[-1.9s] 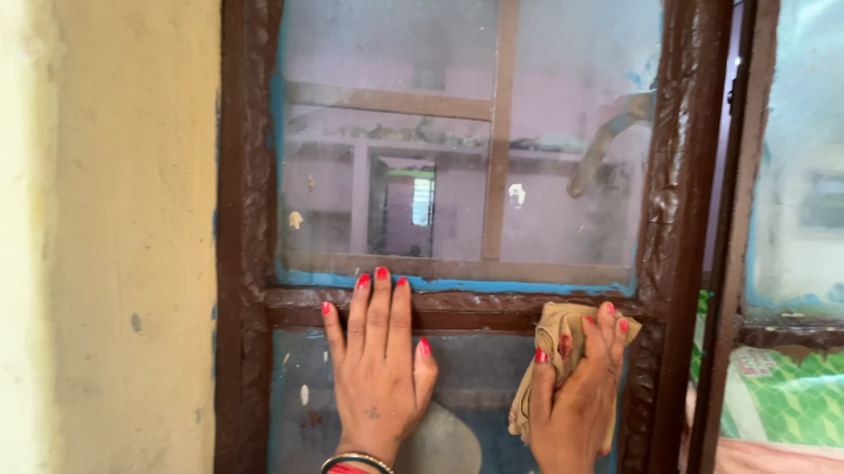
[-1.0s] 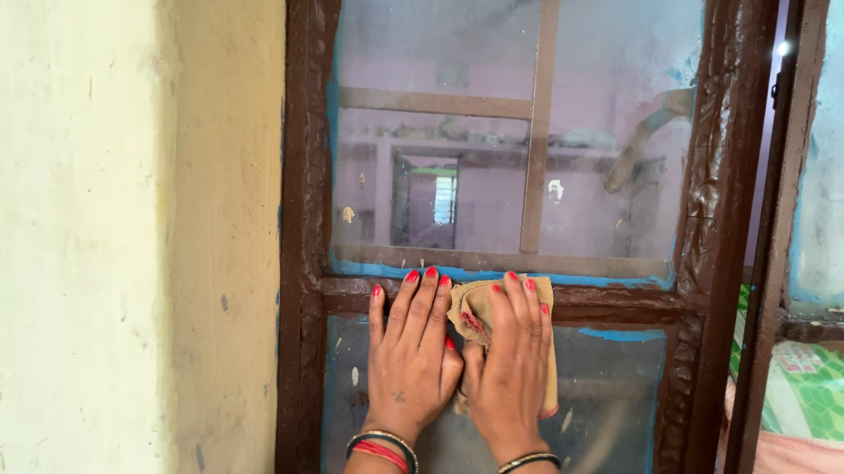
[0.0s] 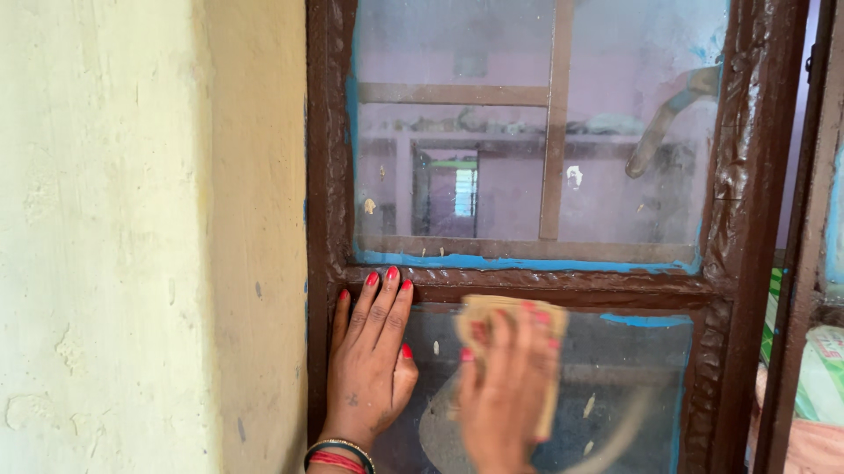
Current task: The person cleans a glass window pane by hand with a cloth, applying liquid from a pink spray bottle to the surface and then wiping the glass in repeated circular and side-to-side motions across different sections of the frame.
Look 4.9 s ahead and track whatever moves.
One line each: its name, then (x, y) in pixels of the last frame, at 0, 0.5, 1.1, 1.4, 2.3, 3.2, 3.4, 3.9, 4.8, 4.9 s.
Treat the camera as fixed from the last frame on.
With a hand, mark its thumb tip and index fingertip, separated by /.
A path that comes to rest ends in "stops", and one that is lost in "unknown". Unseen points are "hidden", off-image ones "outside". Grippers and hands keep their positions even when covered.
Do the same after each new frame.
tan cleaning cloth: (512, 358) (487, 368) (488, 348) (431, 308) (524, 290) (448, 269) (485, 260) (508, 249) (430, 207) (465, 208)
left hand: (400, 353)/(403, 283) (371, 363)/(366, 297) (376, 361)/(354, 294) (383, 326)/(365, 262) (402, 329)/(382, 265) (381, 271)/(371, 220) (385, 278)/(370, 225) (384, 268)/(364, 219) (384, 217)/(364, 161) (381, 212)/(361, 162)
right hand: (469, 358)/(500, 313) (449, 368)/(473, 321) (457, 351)/(468, 302) (401, 322)/(391, 271) (487, 280)/(506, 238) (427, 268)/(430, 231) (452, 251)/(465, 221) (475, 235)/(490, 201) (399, 217)/(396, 170) (432, 213)/(442, 167)

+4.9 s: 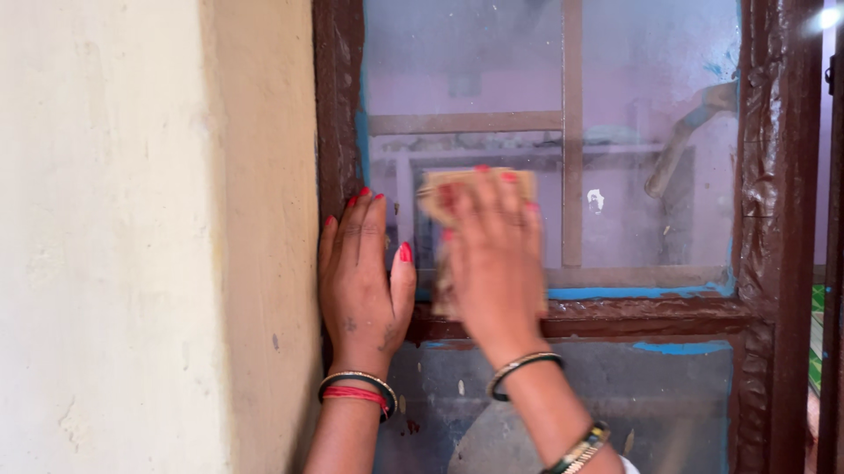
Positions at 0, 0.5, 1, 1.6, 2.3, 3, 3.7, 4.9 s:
tan cleaning cloth: (485, 237) (452, 213) (510, 207) (466, 231) (441, 235) (439, 231) (477, 214) (483, 232)
left hand: (400, 247)/(377, 196) (399, 246)/(375, 188) (531, 226)/(505, 156) (476, 207)/(448, 156) (460, 206)/(420, 160) (455, 206)/(424, 157) (491, 189)/(459, 143) (499, 216)/(477, 159)
right hand: (451, 244)/(459, 195) (424, 224)/(415, 170) (481, 229)/(499, 166) (572, 210)/(580, 161) (572, 208)/(581, 159) (551, 213)/(576, 153) (554, 212)/(578, 155) (582, 211)/(587, 164)

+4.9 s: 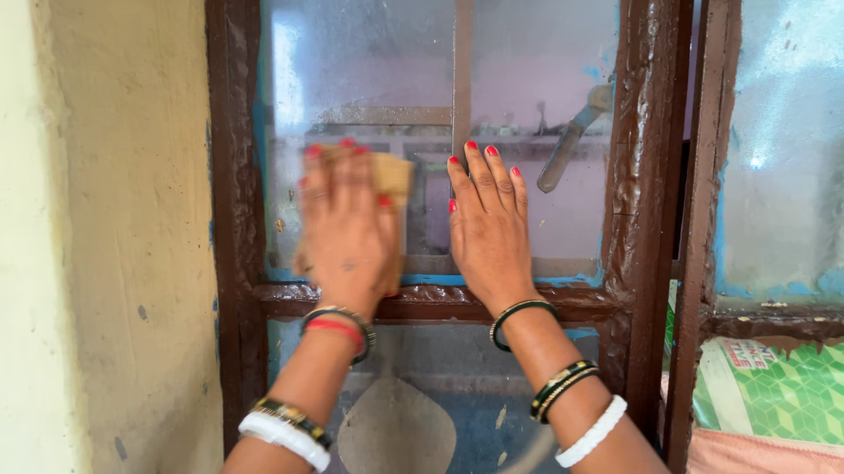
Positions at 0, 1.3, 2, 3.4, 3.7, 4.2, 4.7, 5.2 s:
tan cleaning cloth: (364, 219) (500, 184) (561, 173) (610, 271) (671, 194) (668, 209) (685, 249) (680, 283)
left hand: (380, 205)/(358, 150) (457, 154)/(456, 115) (493, 217)/(486, 155) (498, 220)/(491, 166) (495, 222)/(487, 166) (519, 225)/(506, 167) (628, 260)/(605, 191) (622, 284)/(599, 217)
right hand: (456, 203)/(460, 159) (456, 224)/(482, 164) (523, 204)/(541, 149) (585, 310)/(582, 252) (644, 251)/(658, 186) (630, 250)/(630, 195) (637, 285)/(643, 224) (637, 317)/(649, 262)

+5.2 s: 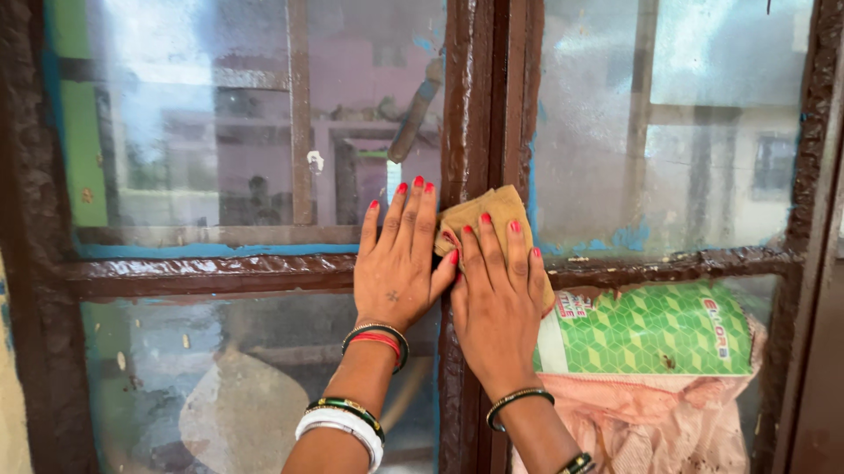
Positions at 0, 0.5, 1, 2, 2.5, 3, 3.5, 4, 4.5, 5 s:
tan cleaning cloth: (493, 245) (497, 233) (499, 220) (493, 338) (489, 340) (486, 307) (481, 297) (454, 301) (406, 323) (360, 332)
left hand: (453, 250)/(426, 185) (443, 251)/(430, 192) (435, 258)/(426, 203) (446, 309)/(435, 253) (442, 314)/(430, 257) (435, 309)/(425, 255) (430, 312)/(420, 258) (398, 309)/(379, 253) (353, 331)/(332, 273) (309, 342)/(287, 287)
right hand: (461, 278)/(467, 227) (474, 273)/(474, 217) (472, 256)/(479, 198) (467, 369)/(479, 325) (457, 364)/(467, 321) (453, 334)/(464, 284) (449, 314)/(459, 266) (420, 317)/(433, 287) (383, 336)/(398, 286) (336, 343)/(355, 294)

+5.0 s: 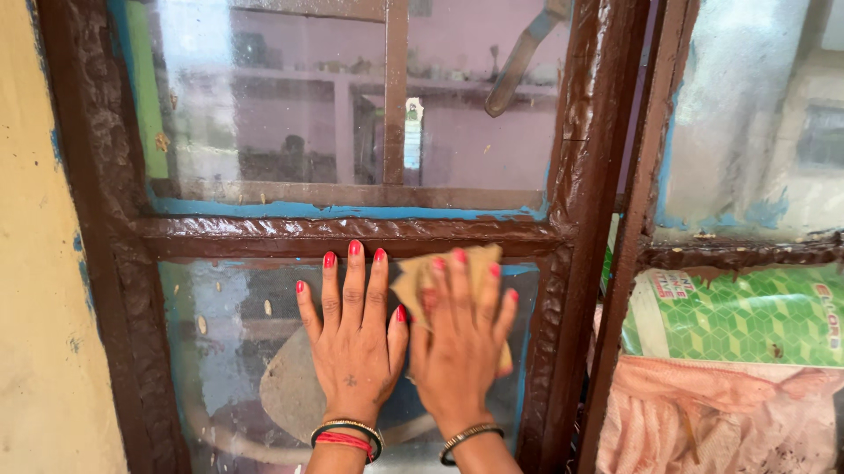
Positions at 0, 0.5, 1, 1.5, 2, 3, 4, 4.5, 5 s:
tan cleaning cloth: (454, 303) (469, 321) (484, 318) (449, 320) (367, 321) (353, 354) (310, 387) (289, 413) (309, 444)
left hand: (398, 311)/(377, 251) (382, 327)/(361, 265) (303, 322)/(270, 265) (281, 330)/(253, 271) (282, 330)/(251, 270) (230, 350)/(211, 288) (210, 431)/(207, 362) (224, 441)/(217, 373) (172, 460)/(189, 394)
right hand: (426, 312)/(449, 262) (437, 318)/(467, 270) (450, 318)/(478, 275) (411, 326)/(431, 270) (333, 346)/(344, 288) (316, 359)/(343, 303) (293, 414)/(293, 358) (251, 440)/(250, 385) (294, 462)/(294, 408)

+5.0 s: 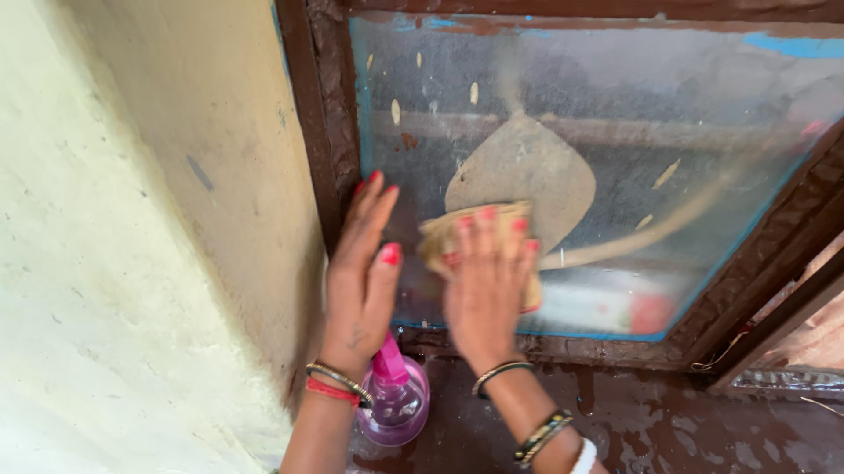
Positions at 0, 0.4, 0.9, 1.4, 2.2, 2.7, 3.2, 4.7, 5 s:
tan cleaning cloth: (481, 253) (453, 257) (425, 276) (424, 314) (693, 337) outside outside (754, 326) (676, 295)
pink spray bottle: (392, 390) (392, 390) (391, 373) (416, 384) (676, 402) outside outside outside outside
left hand: (391, 245)/(390, 185) (388, 321)/(361, 260) (440, 368)/(346, 282) (438, 364)/(392, 300) (718, 405)/(649, 304) outside/(827, 348) outside (713, 375)/(627, 266) (593, 342)/(528, 253)
right hand: (464, 267)/(468, 218) (438, 280)/(427, 238) (424, 304)/(410, 258) (428, 325)/(413, 284) (703, 359)/(699, 307) outside outside (754, 351)/(768, 290) (668, 316)/(685, 260)

